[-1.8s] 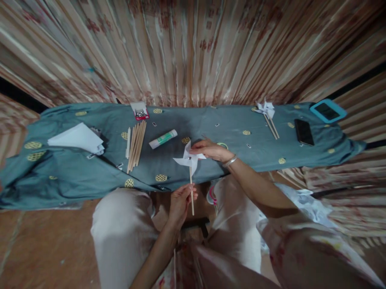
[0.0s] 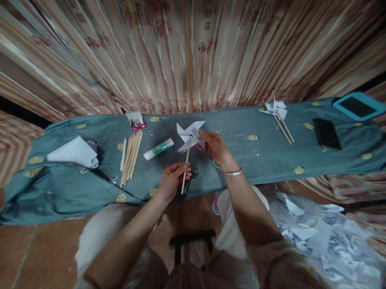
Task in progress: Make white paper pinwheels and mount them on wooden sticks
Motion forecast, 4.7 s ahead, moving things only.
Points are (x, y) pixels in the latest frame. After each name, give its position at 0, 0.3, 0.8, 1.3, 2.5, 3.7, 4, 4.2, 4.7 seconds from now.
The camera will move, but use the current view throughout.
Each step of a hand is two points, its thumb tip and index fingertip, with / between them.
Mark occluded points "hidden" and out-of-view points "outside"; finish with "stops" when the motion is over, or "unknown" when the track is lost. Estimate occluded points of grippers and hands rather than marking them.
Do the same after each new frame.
white paper pinwheel: (191, 136) (191, 135) (188, 132) (186, 133) (194, 139) (195, 138) (195, 138) (193, 141) (187, 150)
wooden stick: (186, 165) (185, 163) (184, 161) (184, 161) (186, 168) (186, 158) (186, 157) (186, 162) (187, 151)
small metal thumbtack: (191, 136) (191, 135) (188, 132) (186, 133) (196, 139) hidden hidden hidden (189, 149)
left hand: (192, 165)/(190, 165) (191, 163)/(189, 163) (189, 161)/(187, 160) (189, 161)/(188, 160) (192, 167)/(189, 167) (188, 163)/(186, 162) (187, 162)/(186, 162) (188, 162)/(187, 162) (179, 162)/(178, 156)
right hand: (195, 132)/(196, 137) (197, 131)/(201, 137) (193, 135)/(198, 141) (189, 137)/(194, 143) (197, 139)/(200, 138) (198, 139)/(198, 138) (198, 139)/(198, 138) (192, 141)/(196, 141) (187, 152)/(190, 148)

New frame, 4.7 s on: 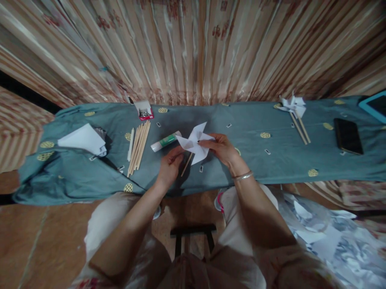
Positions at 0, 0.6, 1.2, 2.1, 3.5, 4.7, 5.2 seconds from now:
white paper pinwheel: (196, 143) (192, 159) (194, 159) (189, 151) (182, 145) (186, 147) (186, 147)
small metal thumbtack: (198, 142) (192, 158) (193, 158) (190, 150) stops
left hand: (187, 155)/(186, 149) (193, 157)/(191, 156) (194, 158)/(193, 158) (190, 151)/(189, 149) (183, 147)/(183, 145) (187, 149)/(186, 147) (188, 149)/(187, 148)
right hand: (197, 145)/(199, 141) (193, 161)/(192, 156) (194, 161)/(193, 157) (196, 145)/(198, 140) (187, 161)/(188, 158) (189, 153)/(191, 154) (190, 153)/(192, 154)

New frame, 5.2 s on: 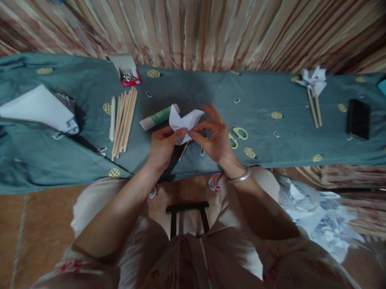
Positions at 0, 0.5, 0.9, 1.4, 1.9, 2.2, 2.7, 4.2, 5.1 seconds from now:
white paper pinwheel: (185, 124) (185, 126) (186, 126) (186, 126) (180, 120) (174, 117) (176, 120) (178, 122) (180, 124)
small metal thumbtack: (188, 131) (188, 132) (188, 132) (188, 132) (205, 121) (207, 135) (204, 137) stops
left hand: (188, 128)/(186, 126) (188, 129)/(186, 127) (189, 130)/(186, 128) (190, 129)/(188, 127) (183, 123)/(180, 122) (176, 120)/(173, 120) (179, 121)/(175, 119) (180, 123)/(177, 121) (181, 126)/(179, 124)
right hand: (189, 133)/(191, 134) (189, 134)/(192, 133) (189, 134)/(191, 134) (190, 134)/(192, 134) (205, 122)/(205, 125) (210, 134)/(207, 133) (208, 137)/(203, 139) (207, 139)/(205, 139) (209, 140)/(203, 139)

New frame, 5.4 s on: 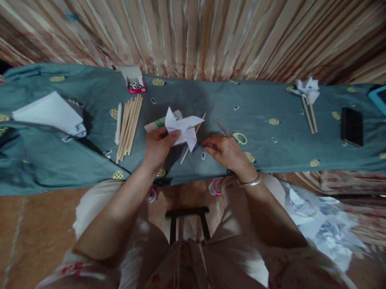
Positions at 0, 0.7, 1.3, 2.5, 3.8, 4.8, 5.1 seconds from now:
white paper pinwheel: (182, 129) (185, 131) (187, 136) stops
small metal thumbtack: (203, 145) (202, 140) (188, 140) stops
left hand: (183, 131)/(181, 128) (186, 132)/(184, 130) (189, 138)/(188, 135) stops
right hand: (206, 147)/(201, 146) (204, 142)/(201, 143) (191, 142)/(190, 142) (191, 142)/(191, 142) (188, 141)/(190, 141) (188, 139)/(199, 116) (189, 139)/(199, 117)

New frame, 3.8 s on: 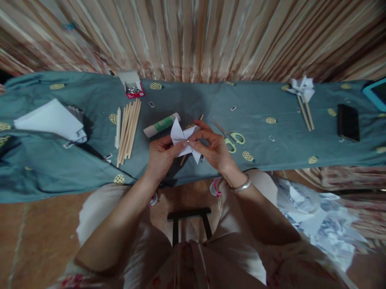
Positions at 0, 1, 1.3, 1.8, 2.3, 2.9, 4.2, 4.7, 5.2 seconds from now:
white paper pinwheel: (186, 140) (187, 141) (188, 140) (187, 139) (186, 140) (186, 141) (185, 141) (195, 135) (229, 123)
small metal thumbtack: (188, 141) (188, 142) (188, 141) (188, 141) (188, 141) (187, 142) (186, 143) (196, 134) (229, 123)
left hand: (191, 142)/(186, 138) (189, 142)/(186, 139) (190, 141)/(186, 140) (190, 140)/(186, 139) (191, 141)/(185, 140) (189, 140)/(185, 139) (190, 143)/(184, 140) (181, 134)/(180, 134) (191, 147)/(195, 140)
right hand: (187, 143)/(189, 143) (187, 141)/(197, 118) (188, 141)/(197, 119) (187, 140)/(196, 121) (187, 140)/(195, 123) (185, 141)/(193, 123) (186, 142)/(190, 131) (196, 135)/(198, 130) (230, 123)/(232, 120)

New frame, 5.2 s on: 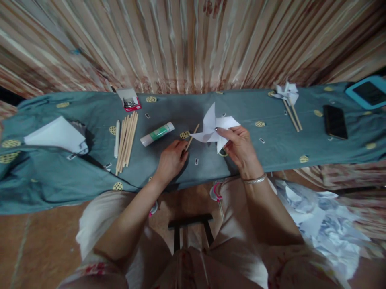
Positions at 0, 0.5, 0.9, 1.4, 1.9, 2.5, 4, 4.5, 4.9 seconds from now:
white paper pinwheel: (215, 130) (212, 157) (196, 180) (195, 170) (195, 169) (195, 171) (191, 161) stops
wooden stick: (189, 144) (193, 174) (192, 180) (191, 185) (191, 186) (191, 188) (190, 194) stops
small metal thumbtack: (215, 129) (214, 155) hidden hidden hidden hidden (191, 161) stops
left hand: (186, 153)/(190, 146) (192, 183)/(190, 183) (192, 192)/(191, 191) (190, 191)/(191, 192) (189, 191)/(192, 190) (188, 192)/(192, 191) (195, 198)/(193, 193) (196, 201)/(193, 196) (196, 200)/(194, 195)
right hand: (215, 130)/(219, 127) (216, 157)/(217, 153) (204, 177)/(197, 179) (202, 168)/(196, 168) (203, 167)/(196, 165) (202, 169)/(197, 167) (190, 163)/(189, 158) (191, 161)/(191, 158) unknown

